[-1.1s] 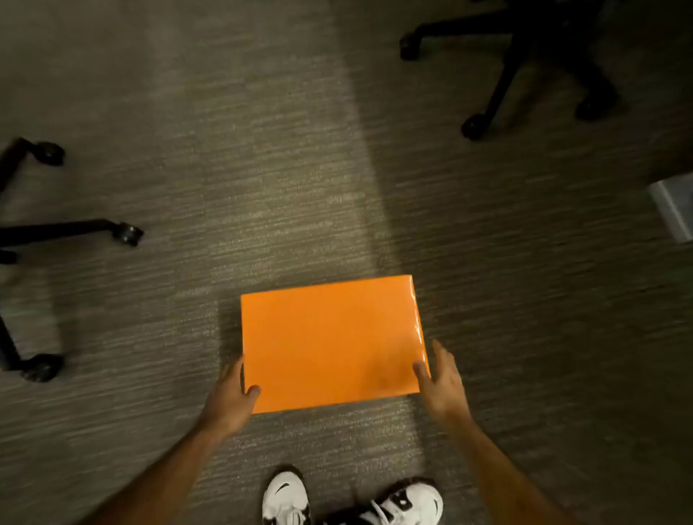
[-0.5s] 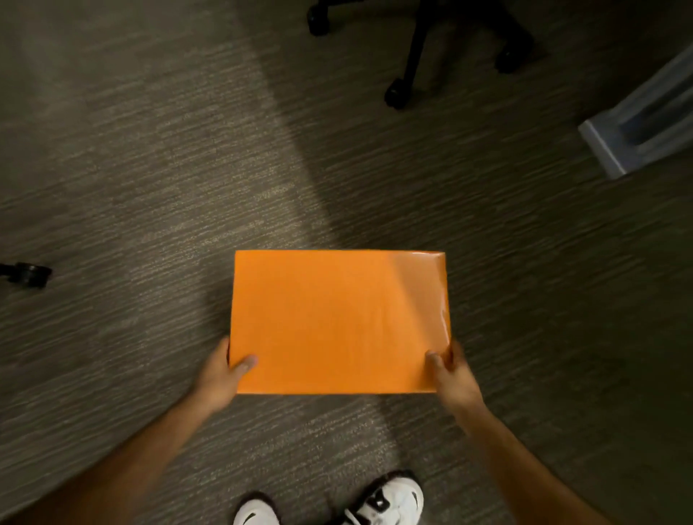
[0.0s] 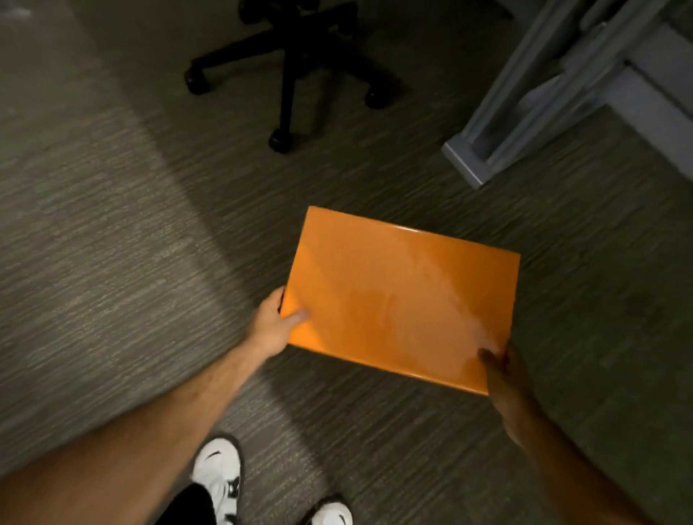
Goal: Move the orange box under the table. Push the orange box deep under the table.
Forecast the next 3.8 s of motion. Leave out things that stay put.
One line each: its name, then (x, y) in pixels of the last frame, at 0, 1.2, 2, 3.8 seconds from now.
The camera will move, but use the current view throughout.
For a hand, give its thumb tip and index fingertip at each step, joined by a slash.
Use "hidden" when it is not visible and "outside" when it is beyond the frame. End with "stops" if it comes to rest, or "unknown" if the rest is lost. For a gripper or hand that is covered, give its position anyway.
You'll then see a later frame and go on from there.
orange box: (401, 300) (454, 301) (486, 294) (528, 243)
left hand: (312, 309)/(301, 291) (417, 247)/(403, 222) (469, 277)/(464, 243) (480, 268)/(512, 225)
right hand: (483, 355)/(494, 341) (510, 319)/(538, 316) (486, 334)/(528, 335) (512, 272)/(536, 269)

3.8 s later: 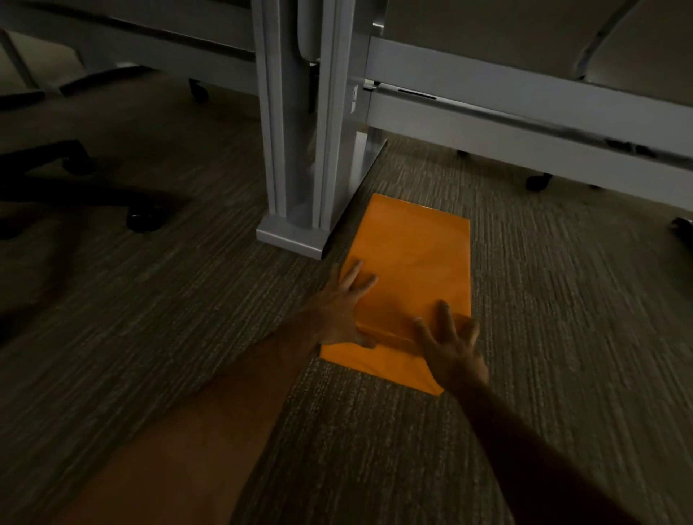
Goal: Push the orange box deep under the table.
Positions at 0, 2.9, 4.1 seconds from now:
orange box: (406, 284) (368, 260) (376, 256)
left hand: (376, 352)/(376, 274) (326, 268)/(308, 239) (336, 283)/(333, 257)
right hand: (416, 332)/(437, 309) (376, 317)/(419, 273) (390, 332)/(402, 288)

